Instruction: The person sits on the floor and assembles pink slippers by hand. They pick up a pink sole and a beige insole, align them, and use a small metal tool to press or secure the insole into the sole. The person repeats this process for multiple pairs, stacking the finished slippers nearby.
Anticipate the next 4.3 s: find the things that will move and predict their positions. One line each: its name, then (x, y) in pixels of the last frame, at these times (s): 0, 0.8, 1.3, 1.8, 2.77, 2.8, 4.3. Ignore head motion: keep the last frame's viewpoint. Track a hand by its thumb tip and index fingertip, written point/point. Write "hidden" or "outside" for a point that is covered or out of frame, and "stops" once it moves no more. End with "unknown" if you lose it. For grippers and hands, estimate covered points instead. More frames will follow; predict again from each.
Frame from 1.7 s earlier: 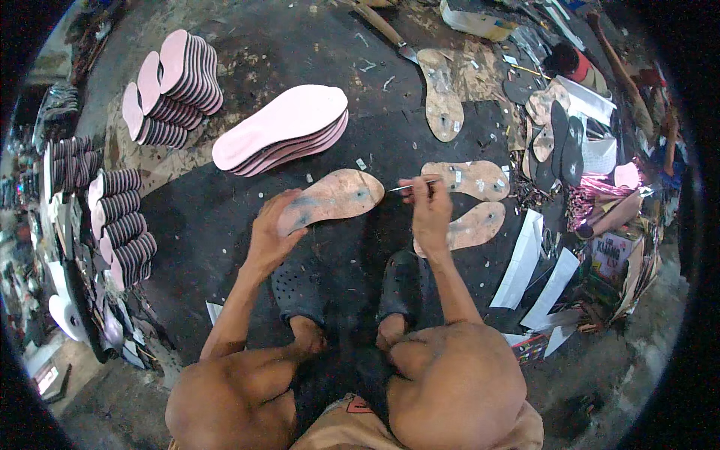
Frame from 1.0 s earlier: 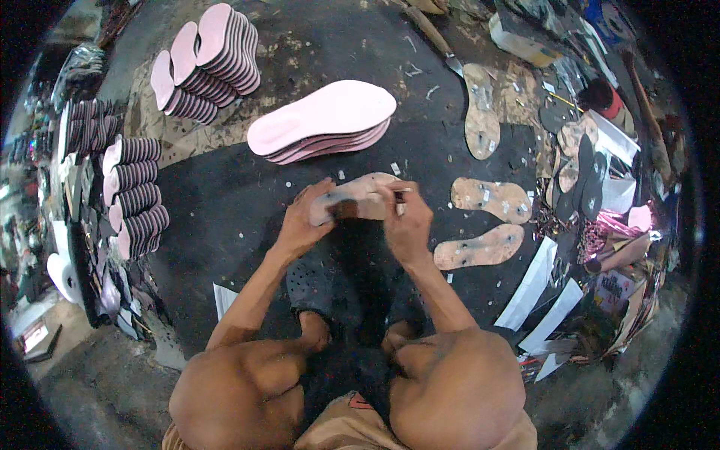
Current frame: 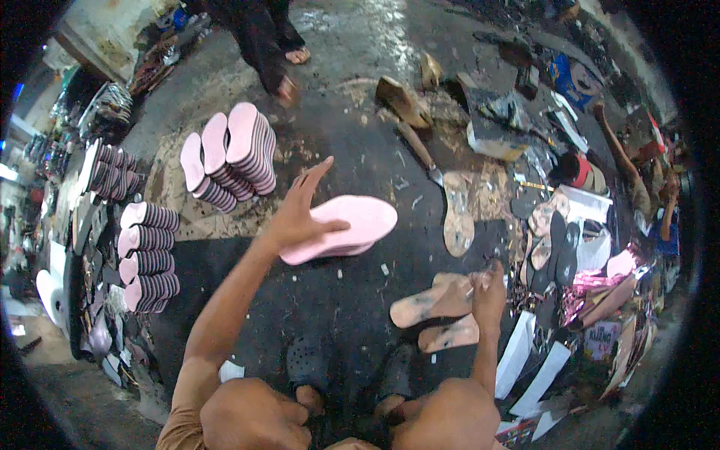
stack of pink soles: (341, 227) (363, 289) (361, 263) (354, 308) (166, 327) (156, 338) (152, 313)
stack of pink soles: (252, 146) (252, 146) (252, 146) (252, 146) (252, 146) (252, 146) (311, 235)
left hand: (346, 224)/(327, 163) (350, 299)/(330, 257) (333, 293)/(312, 260) (316, 298)/(331, 289) (145, 346)/(159, 336) (138, 350)/(153, 341) (322, 300)/(295, 269)
right hand: (474, 278)/(495, 263) (377, 299)/(393, 271) (371, 304)/(399, 272) (368, 328)/(374, 275) (418, 322)/(422, 304) (416, 328)/(419, 310) (319, 233)/(335, 217)

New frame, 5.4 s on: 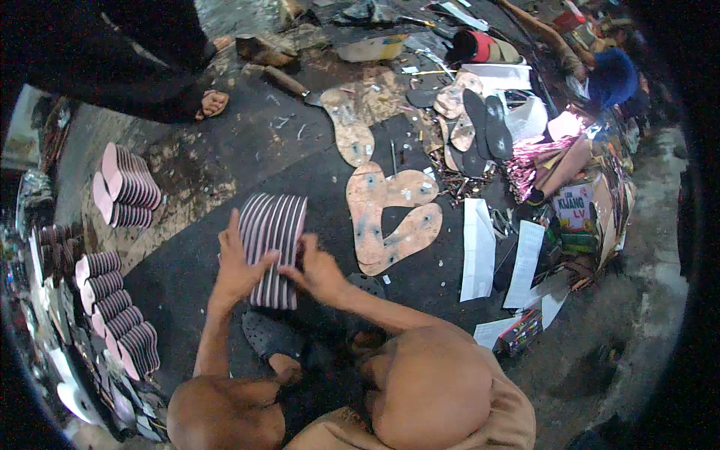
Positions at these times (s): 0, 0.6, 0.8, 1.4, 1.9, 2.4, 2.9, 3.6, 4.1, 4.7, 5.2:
beige insole template: (367, 219) (367, 219) (367, 219) (412, 243) (388, 228) (195, 192) (226, 225) (236, 240) (280, 254) (281, 255) (280, 246)
thin metal tool: (394, 155) (402, 153) (411, 168) (439, 219) (422, 192) (401, 162) (431, 193) (418, 183) (331, 219) (325, 216) (245, 257)
stack of pink soles: (272, 245) (251, 249) (255, 263) (276, 255) stops
left hand: (272, 257)/(231, 213) (264, 254)/(221, 204) (256, 266)/(266, 225) (259, 250)/(264, 224) (218, 204)/(228, 167) (206, 253)/(182, 197) (222, 271)/(193, 230) (231, 284)/(211, 250) (259, 299)/(249, 262) (264, 293)/(237, 241) (267, 289)/(237, 242)
right hand: (282, 267)/(302, 237) (403, 153)/(406, 145) (382, 170)/(392, 161) (433, 216)/(434, 214) (441, 180)/(433, 178) (390, 180)/(393, 158) (423, 192)/(449, 176) (419, 184)/(418, 177) (326, 227)/(328, 214) (318, 218)/(319, 213) (240, 259)/(247, 250)

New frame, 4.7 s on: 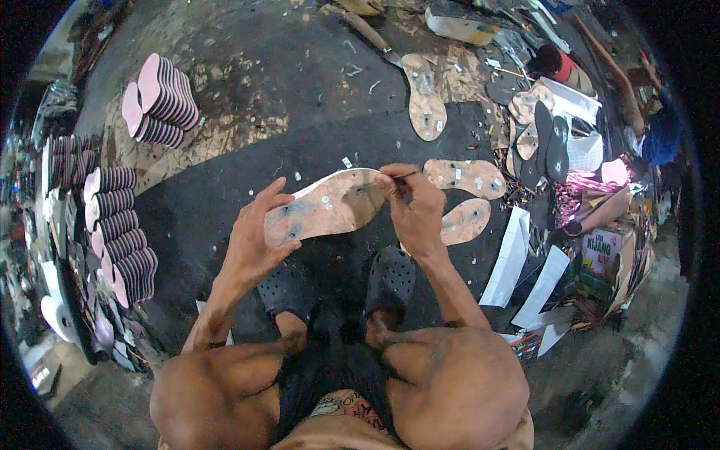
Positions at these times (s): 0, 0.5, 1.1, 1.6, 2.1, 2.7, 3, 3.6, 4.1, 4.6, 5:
beige insole template: (328, 207) (337, 196) (309, 181) (322, 204) (338, 194) (308, 169) (323, 204) (340, 192) (298, 146) (321, 204) (322, 204)
thin metal tool: (399, 178) (302, 200) (428, 166) (393, 173) (299, 196) (417, 169) (393, 173) (305, 197) (374, 177) (388, 175) (367, 186)
left hand: (296, 243)/(282, 180) (302, 241)/(281, 181) (276, 224)/(265, 173) (291, 242)/(289, 194) (294, 240)/(285, 178) (281, 208)/(273, 160) (292, 240)/(292, 188) (294, 241)/(284, 178) (274, 186)/(259, 139) (293, 240)/(291, 192) (293, 239)/(286, 185)
right hand: (381, 178)/(383, 173) (283, 201)/(292, 193) (427, 158)/(423, 161) (390, 166)/(395, 169) (288, 196)/(291, 193) (415, 164)/(412, 167) (391, 167)/(391, 171) (300, 194)/(305, 187) (367, 172)/(372, 175) (388, 168)/(388, 172) (352, 180)/(357, 174)

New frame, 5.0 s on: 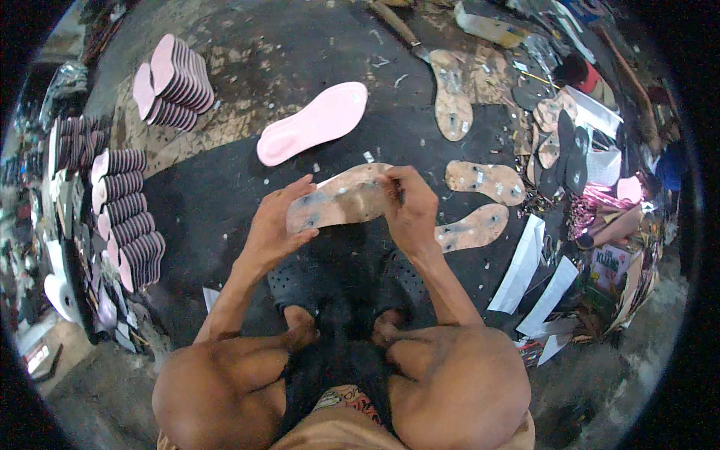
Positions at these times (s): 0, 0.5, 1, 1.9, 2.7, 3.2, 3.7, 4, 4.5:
beige insole template: (343, 199) (357, 194) (340, 199) (359, 189) (343, 202) (343, 195) (342, 198) (358, 190) (324, 126)
thin metal tool: (394, 187) (413, 181) (431, 176) (321, 192) (444, 186) (412, 192) (391, 196) (402, 189) (421, 176)
left hand: (311, 233)/(308, 178) (318, 233)/(320, 184) (306, 234)/(305, 185) (311, 229)/(310, 173) (298, 206)/(307, 183) (314, 225)/(313, 194) (317, 223)/(307, 178) (317, 224)/(298, 168) (294, 156)/(283, 115)
right hand: (379, 179)/(384, 173) (323, 224)/(328, 218) (433, 168)/(429, 170) (311, 191)/(315, 186) (452, 180)/(448, 183) (414, 186)/(414, 190) (381, 191)/(388, 188) (305, 194)/(309, 187) (419, 171)/(417, 173)

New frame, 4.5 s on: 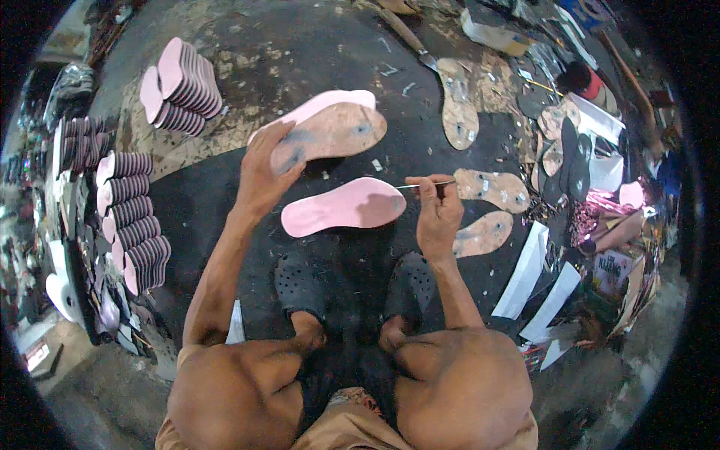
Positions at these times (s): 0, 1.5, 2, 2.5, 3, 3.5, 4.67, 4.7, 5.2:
beige insole template: (330, 135) (316, 133) (353, 208) (345, 205) (352, 201) (344, 200) (354, 204) (354, 204) (346, 203)
thin metal tool: (425, 184) (402, 192) (416, 204) (388, 208) (413, 202) (438, 196) hidden hidden (437, 198)
left hand: (301, 165)/(289, 124) (295, 168)/(278, 124) (322, 233)/(321, 195) (323, 231)/(312, 185) (325, 234)/(320, 191) (307, 223)/(300, 182) (324, 236)/(321, 195) (325, 236)/(322, 197) (314, 228)/(307, 189)
right hand: (424, 180)/(421, 182) (389, 190)/(390, 188) (418, 197)/(416, 198) (379, 205)/(386, 202) (329, 219)/(337, 215) (442, 190)/(438, 193) (334, 217)/(339, 213) (336, 220)/(340, 215) (442, 192)/(436, 193)

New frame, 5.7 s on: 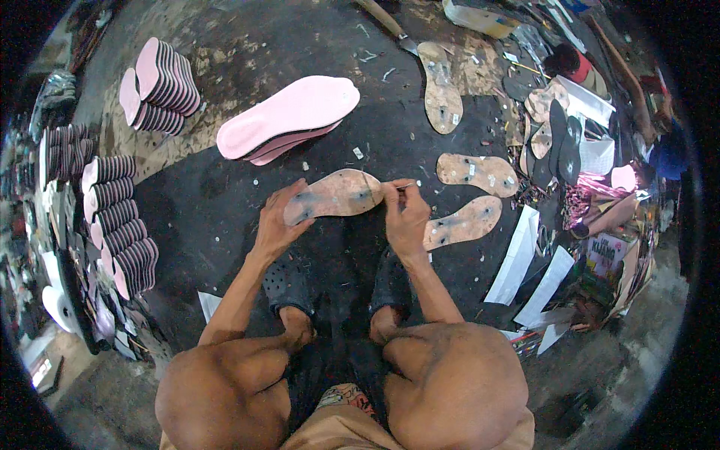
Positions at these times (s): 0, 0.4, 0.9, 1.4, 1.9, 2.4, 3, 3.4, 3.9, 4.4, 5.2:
beige insole template: (335, 196) (356, 191) (322, 141) (442, 205) stops
thin metal tool: (397, 190) (403, 184) (413, 172) (476, 180) hidden hidden hidden hidden hidden hidden hidden
stack of pink soles: hidden hidden (282, 107) (282, 107) (282, 107) (323, 149) (335, 152) (328, 177) (338, 207) (166, 293) (147, 284)
pink sole with black underside: hidden hidden hidden (348, 185) (297, 158) (335, 152) hidden hidden hidden hidden hidden
left hand: (309, 222)/(303, 183) (309, 222)/(301, 177) (279, 175)/(264, 126) (300, 95)/(286, 53) (252, 73)/(279, 55) (322, 141)/(292, 114) (322, 204)/(279, 139) (319, 201)/(284, 168) (320, 213)/(297, 161) (158, 313)/(165, 289) (220, 190)/(207, 179)
right hand: (385, 186)/(389, 188) (307, 189)/(312, 184) (404, 168)/(408, 160) (466, 175)/(490, 152) (370, 144)/(351, 127) (340, 150)/(335, 150) (356, 202)/(378, 146) (350, 183)/(363, 155) (343, 219)/(352, 161) (391, 178)/(400, 154) (382, 105)/(379, 84)

